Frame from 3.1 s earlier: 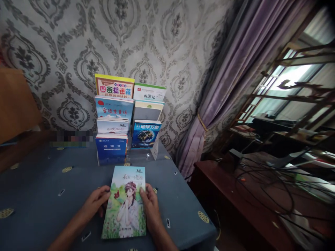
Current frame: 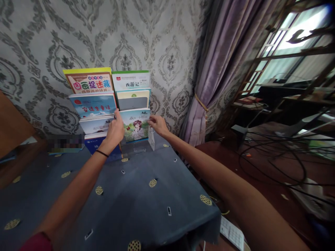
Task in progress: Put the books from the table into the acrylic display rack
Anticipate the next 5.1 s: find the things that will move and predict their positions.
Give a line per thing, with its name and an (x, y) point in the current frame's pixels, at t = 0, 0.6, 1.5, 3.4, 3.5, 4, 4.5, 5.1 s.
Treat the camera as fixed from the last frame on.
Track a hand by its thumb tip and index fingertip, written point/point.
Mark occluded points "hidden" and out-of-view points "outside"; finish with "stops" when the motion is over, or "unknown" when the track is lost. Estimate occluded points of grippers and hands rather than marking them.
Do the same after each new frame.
left hand: (121, 122)/(118, 110) (119, 125)/(119, 111) (120, 126)/(122, 123) (111, 145)/(117, 139) (115, 172)/(121, 170) (119, 176)/(123, 167) (135, 144)/(124, 136) (134, 140)/(126, 133)
right hand: (147, 121)/(146, 121) (150, 125)/(147, 123) (150, 125)/(147, 124) (149, 143)/(148, 141) (144, 162)/(142, 164) (141, 163)/(142, 160) (148, 140)/(153, 130) (144, 139)/(148, 131)

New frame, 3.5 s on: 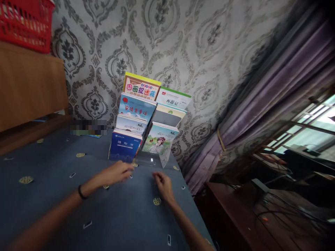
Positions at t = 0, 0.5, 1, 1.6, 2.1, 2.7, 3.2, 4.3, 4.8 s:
left hand: (131, 173)/(135, 174) (129, 178)/(133, 170) (153, 154)/(144, 142) (151, 150)/(145, 139) (152, 149)/(145, 138) (153, 148)/(146, 136) (152, 147)/(145, 136) (147, 167)/(144, 152) unknown
right hand: (155, 175)/(151, 175) (152, 175)/(152, 172) (166, 156)/(173, 148) (162, 153)/(166, 146) (162, 152)/(168, 146) (162, 149)/(166, 145) (163, 147)/(166, 144) (157, 164)/(160, 157) (165, 152)/(170, 144)

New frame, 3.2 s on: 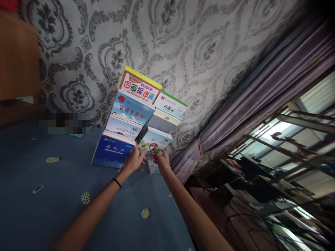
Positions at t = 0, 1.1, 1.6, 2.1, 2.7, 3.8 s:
left hand: (143, 153)/(136, 140) (135, 175)/(133, 157) unknown
right hand: (154, 153)/(157, 149) (147, 171)/(149, 162) (156, 158)/(161, 149) (154, 157)/(156, 151) stops

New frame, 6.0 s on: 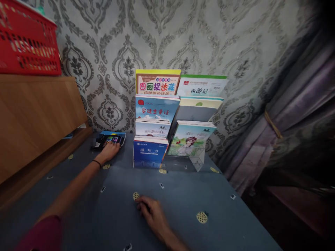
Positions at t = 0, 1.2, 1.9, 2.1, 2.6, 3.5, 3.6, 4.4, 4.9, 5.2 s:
dark blue military sports magazine: (108, 143) (156, 250) outside outside outside outside outside outside outside outside
left hand: (119, 148)/(117, 149) (139, 236)/(143, 217) (133, 230)/(128, 204) (132, 228)/(127, 206) outside/(145, 238) outside outside (155, 229)/(157, 213) (152, 229)/(156, 211) (151, 227)/(154, 211)
right hand: (139, 203)/(133, 202) (145, 223)/(139, 209) (170, 235)/(167, 208) outside/(172, 224) outside outside/(182, 250) outside/(185, 250) (194, 232)/(191, 234) (159, 225)/(159, 201) (182, 244)/(179, 219)

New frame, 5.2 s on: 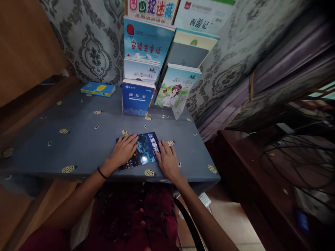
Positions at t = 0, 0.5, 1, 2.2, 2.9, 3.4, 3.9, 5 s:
dark blue military sports magazine: (139, 151) (142, 155) (141, 153) (141, 155) (142, 153) (145, 153) (154, 148) (183, 100)
left hand: (137, 145)/(140, 138) (133, 152)/(132, 148) (132, 141)/(135, 134) (132, 142)/(134, 135) (133, 136)/(131, 131) (136, 134)/(135, 134) unknown
right hand: (156, 152)/(157, 143) (161, 142)/(155, 139) (138, 144)/(139, 134) (141, 187)/(137, 171) (144, 166)/(145, 150) (155, 154)/(159, 142) (167, 143)/(165, 136) (195, 104)/(192, 98)

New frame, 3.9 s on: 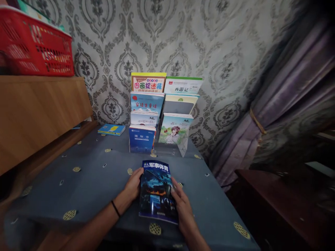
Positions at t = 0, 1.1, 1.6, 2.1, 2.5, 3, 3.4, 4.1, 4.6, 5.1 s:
dark blue military sports magazine: (158, 191) (180, 142) (178, 132) (177, 135) (175, 139) (173, 143) (173, 144) (172, 140) stops
right hand: (171, 186)/(170, 177) (193, 145)/(189, 139) (190, 137)/(187, 131) (189, 139)/(186, 133) (186, 144)/(185, 137) (184, 147)/(182, 140) (184, 150)/(183, 141) (182, 148)/(182, 139) (180, 151)/(178, 143) (180, 152)/(179, 143)

